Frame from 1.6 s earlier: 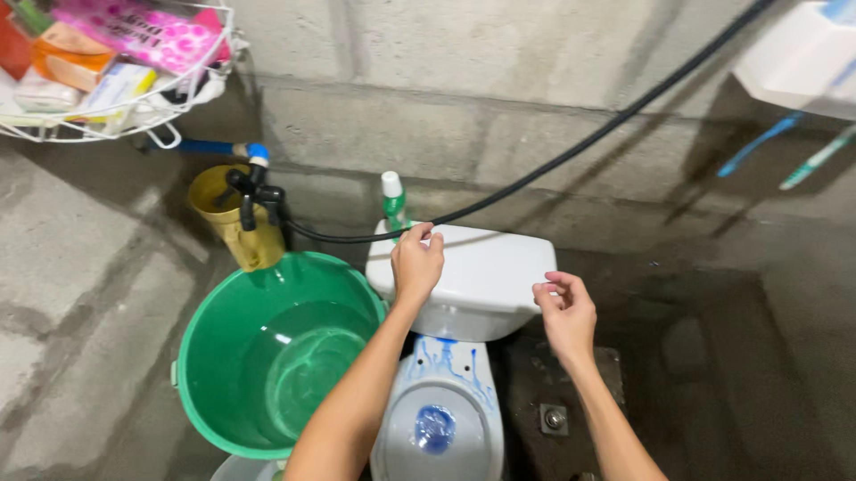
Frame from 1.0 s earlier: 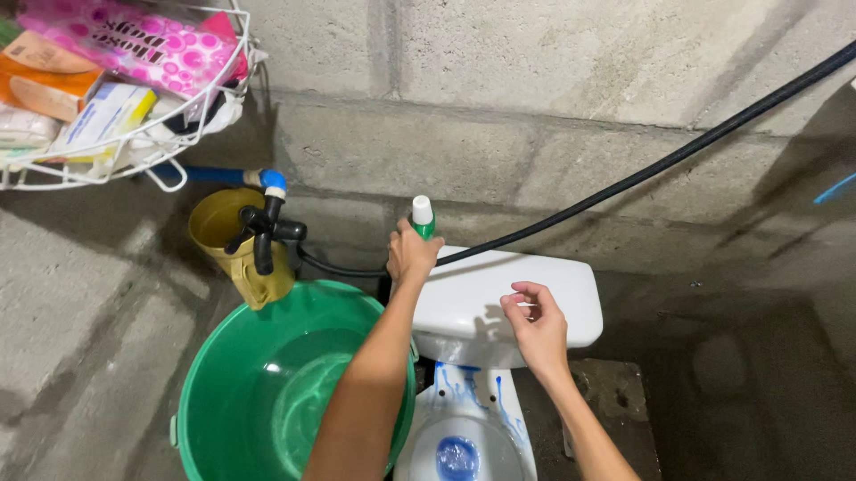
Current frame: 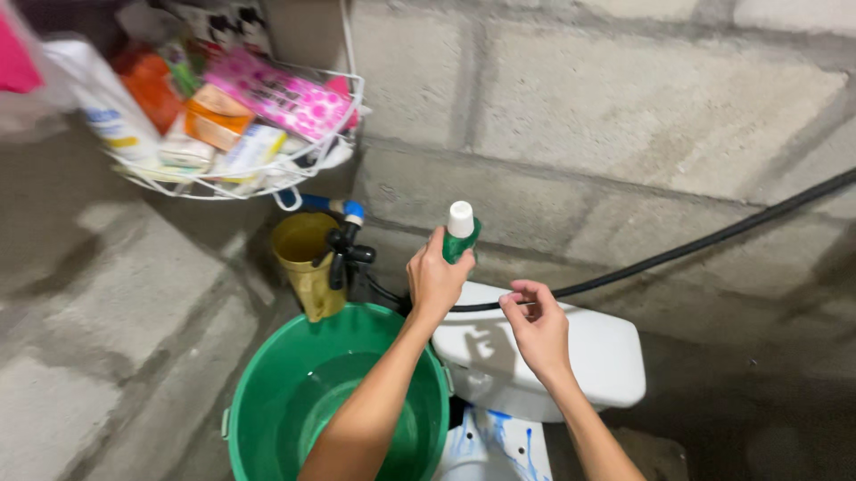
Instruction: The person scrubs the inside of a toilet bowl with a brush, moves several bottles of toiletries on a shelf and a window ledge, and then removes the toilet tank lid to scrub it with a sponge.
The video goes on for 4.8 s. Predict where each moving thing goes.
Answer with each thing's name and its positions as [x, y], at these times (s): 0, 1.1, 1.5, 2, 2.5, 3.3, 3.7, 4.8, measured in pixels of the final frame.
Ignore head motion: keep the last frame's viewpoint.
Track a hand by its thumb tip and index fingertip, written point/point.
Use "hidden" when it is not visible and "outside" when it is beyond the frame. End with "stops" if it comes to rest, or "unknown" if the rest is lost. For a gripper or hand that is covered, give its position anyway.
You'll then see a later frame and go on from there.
green bottle with white cap: [457, 243] [308, 121] [279, 114] [241, 97] hidden hidden hidden hidden
white toilet tank lid: [535, 345] [535, 345] [535, 345] [535, 345] [538, 338] [554, 355] [654, 402] [718, 440]
left hand: [470, 250]/[449, 231] [265, 85]/[243, 85] [280, 131]/[271, 120] [487, 319]/[484, 312] [452, 314]/[424, 314] [469, 319]/[451, 325] [557, 340]/[532, 347] [625, 359]/[592, 360]
right hand: [504, 301]/[514, 287] [305, 160]/[321, 121] [363, 206]/[375, 181] [565, 318]/[569, 312] [628, 361]/[647, 369] [655, 367]/[657, 386] [776, 446]/[787, 474] outside

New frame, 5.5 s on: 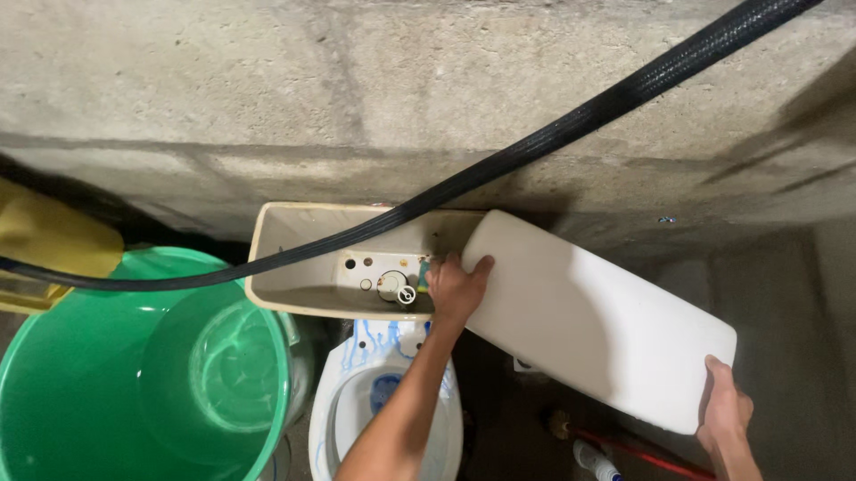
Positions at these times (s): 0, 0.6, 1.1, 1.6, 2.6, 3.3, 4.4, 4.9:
white toilet tank lid: [594, 321] [594, 318] [588, 316] [586, 314] [575, 310] [557, 338] [379, 281] [380, 278]
yellow and green sponge: [427, 275] [427, 275] hidden hidden [514, 274] [299, 259] stops
left hand: [488, 259]/[460, 257] [431, 263]/[430, 258] [438, 239]/[433, 229] [422, 218]/[415, 207] [483, 305]/[488, 271] [417, 278]/[410, 262] [249, 263]/[251, 251] [259, 259]/[258, 249]
right hand: [711, 363]/[715, 383] [720, 360]/[727, 387] [716, 359]/[724, 384] [720, 361]/[732, 388] [691, 348]/[690, 363] [676, 344]/[680, 356] [505, 259]/[526, 265] [508, 260]/[529, 265]

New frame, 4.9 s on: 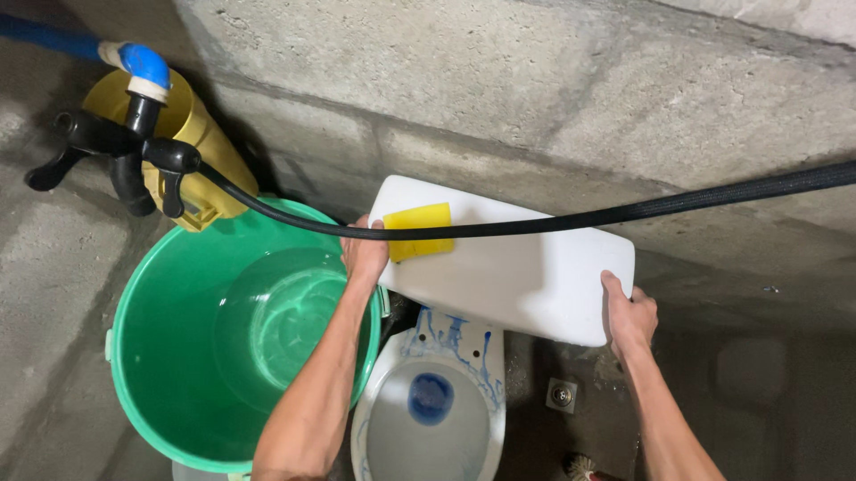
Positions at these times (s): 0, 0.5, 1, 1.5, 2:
white toilet tank lid: [500, 261] [506, 264] [494, 300] stops
yellow and green sponge: [419, 231] [422, 229] [468, 276] [571, 474] [555, 462]
left hand: [377, 224]/[372, 217] [399, 224]/[374, 199] [475, 300]/[464, 267] outside/[576, 466] [473, 424]/[466, 408]
right hand: [607, 277]/[618, 290] [604, 282]/[620, 290] [606, 386]/[609, 380] [611, 470]/[570, 449] [595, 464]/[554, 448]

